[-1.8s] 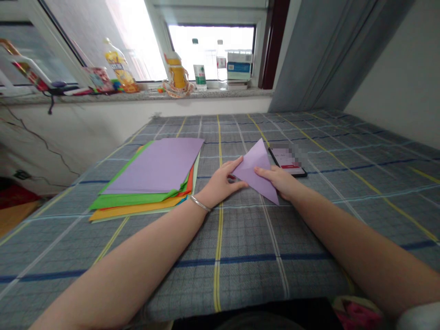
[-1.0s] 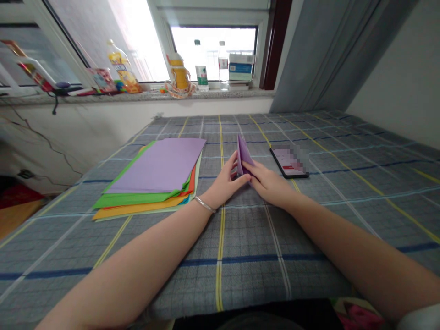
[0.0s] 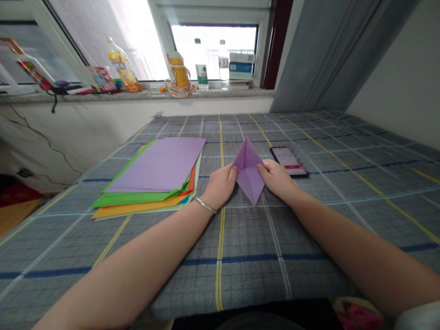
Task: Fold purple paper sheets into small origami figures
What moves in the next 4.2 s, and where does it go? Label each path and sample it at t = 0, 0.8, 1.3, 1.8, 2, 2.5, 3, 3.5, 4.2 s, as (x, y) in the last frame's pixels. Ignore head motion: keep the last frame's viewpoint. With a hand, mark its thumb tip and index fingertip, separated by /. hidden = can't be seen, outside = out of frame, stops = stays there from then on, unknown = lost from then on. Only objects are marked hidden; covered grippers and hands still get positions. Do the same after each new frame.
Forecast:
folded purple origami paper: (248, 171) (248, 173) (248, 177) (246, 180) (246, 180) (247, 181) (246, 182) stops
left hand: (236, 167)/(241, 172) (234, 169)/(241, 161) (230, 171)/(237, 165) (228, 179)/(233, 175) (228, 180)/(233, 177) (234, 183)/(241, 174) (233, 184)/(241, 176) (245, 191)/(243, 174) (247, 186)/(247, 171)
right hand: (257, 165)/(253, 171) (261, 171)/(256, 164) (267, 171)/(267, 172) (269, 179)/(266, 181) (268, 180)/(267, 183) (262, 181)/(259, 181) (260, 186)/(258, 190) (248, 196)/(250, 182) (245, 199)/(244, 174)

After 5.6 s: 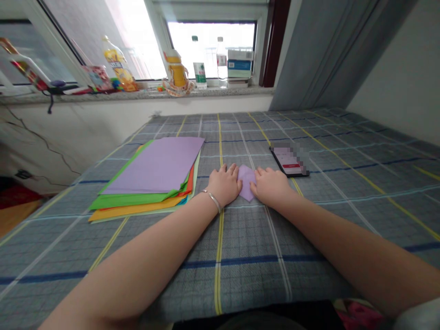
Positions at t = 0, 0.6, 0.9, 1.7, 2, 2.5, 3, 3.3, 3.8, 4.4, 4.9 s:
folded purple origami paper: (246, 182) (246, 181) (246, 181) (247, 165) (248, 162) (241, 170) (239, 172) (237, 174) (239, 171) (251, 171) (249, 176)
left hand: (242, 180)/(239, 169) (238, 186)/(234, 171) (238, 188)/(226, 184) (236, 168)/(233, 169) (245, 175)/(241, 171) (243, 172)/(238, 165) (221, 156)/(222, 163) (214, 157)/(215, 166) (237, 166)/(232, 160) (240, 169)/(235, 181) (235, 172)/(231, 181)
right hand: (252, 182)/(256, 175) (252, 186)/(265, 185) (251, 185)/(266, 187) (251, 173)/(253, 166) (250, 172)/(250, 167) (244, 187)/(246, 186) (245, 187)/(249, 189) (244, 186)/(251, 189) (246, 177)/(252, 184) (256, 162)/(257, 163) (261, 163)/(263, 171)

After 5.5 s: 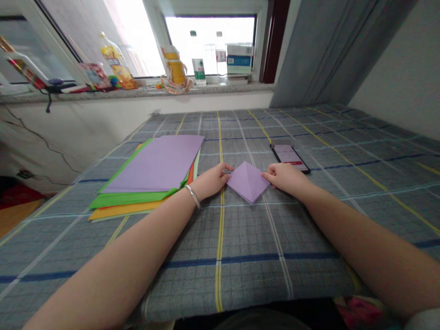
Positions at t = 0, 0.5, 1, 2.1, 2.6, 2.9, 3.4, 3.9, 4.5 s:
folded purple origami paper: (248, 182) (248, 184) (250, 185) (252, 184) (250, 185) (251, 190) stops
left hand: (229, 176)/(232, 174) (238, 182)/(234, 173) (242, 189)/(244, 175) (249, 197)/(249, 194) (244, 180)/(240, 184) (244, 178)/(240, 184) (230, 188)/(225, 193) (228, 187)/(224, 193) (222, 188)/(220, 193)
right hand: (263, 174)/(270, 182) (246, 181)/(261, 173) (254, 191)/(248, 176) (259, 203)/(252, 191) (255, 184)/(257, 189) (254, 182)/(261, 190) (253, 182)/(259, 189) (253, 179)/(259, 188) (253, 180)/(257, 186)

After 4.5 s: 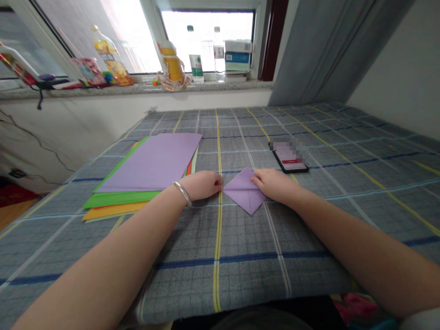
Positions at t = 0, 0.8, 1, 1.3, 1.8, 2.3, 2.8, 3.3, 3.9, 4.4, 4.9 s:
left hand: (220, 187)/(217, 192) (241, 184)/(227, 187) (242, 186)/(227, 187) (243, 188)/(236, 189) (246, 184)/(238, 188) (249, 184)/(238, 190) (248, 183)/(239, 189) (250, 188)/(239, 189) (228, 189)/(219, 194) (228, 183)/(223, 189) (231, 178)/(225, 184)
right hand: (251, 178)/(255, 184) (253, 175)/(257, 179) (253, 174)/(256, 178) (253, 181)/(261, 184) (264, 183)/(269, 188) (270, 187)/(273, 190) (255, 172)/(257, 175) (246, 177)/(251, 180) (247, 175)/(254, 180) (247, 175)/(253, 178) (248, 174)/(251, 175)

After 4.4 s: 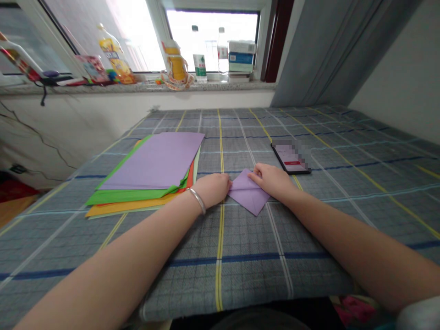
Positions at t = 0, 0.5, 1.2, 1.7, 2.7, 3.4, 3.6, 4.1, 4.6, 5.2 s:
folded purple origami paper: (250, 192) (250, 192) (253, 193) (253, 192) (250, 191) (251, 191) (251, 190) (251, 188) (252, 187) (251, 182)
left hand: (231, 183)/(226, 188) (235, 178)/(227, 184) (246, 182)/(247, 171) (246, 183)/(247, 170) (231, 190)/(240, 174) (236, 189)/(237, 176) (244, 191)/(240, 178) (247, 188)/(245, 180) (250, 184)/(243, 189) (249, 181)/(241, 187)
right hand: (249, 175)/(255, 178) (251, 175)/(254, 175) (253, 174)/(254, 175) (248, 187)/(252, 176) (267, 190)/(271, 183) (263, 185)/(270, 182) (255, 189)/(263, 184) (254, 189)/(251, 185) (254, 186)/(251, 182) (259, 179)/(257, 179)

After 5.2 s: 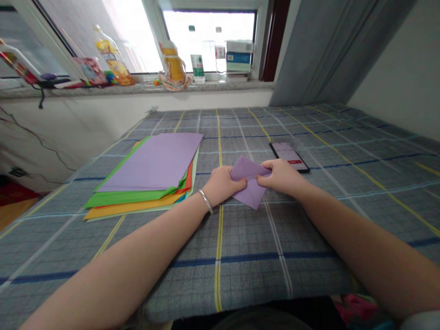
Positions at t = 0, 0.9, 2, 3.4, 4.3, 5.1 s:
folded purple origami paper: (250, 182) (244, 176) (256, 164) (249, 162) (252, 161) (245, 172)
left hand: (247, 181)/(240, 187) (243, 178)/(239, 179) (232, 174)/(228, 174) (244, 180)/(254, 172) (240, 167)/(239, 171) (229, 165)/(229, 159)
right hand: (257, 179)/(256, 178) (270, 165)/(265, 167) (262, 158)/(263, 158) (256, 176)/(250, 164) (258, 172)/(256, 148) (259, 165)/(258, 164)

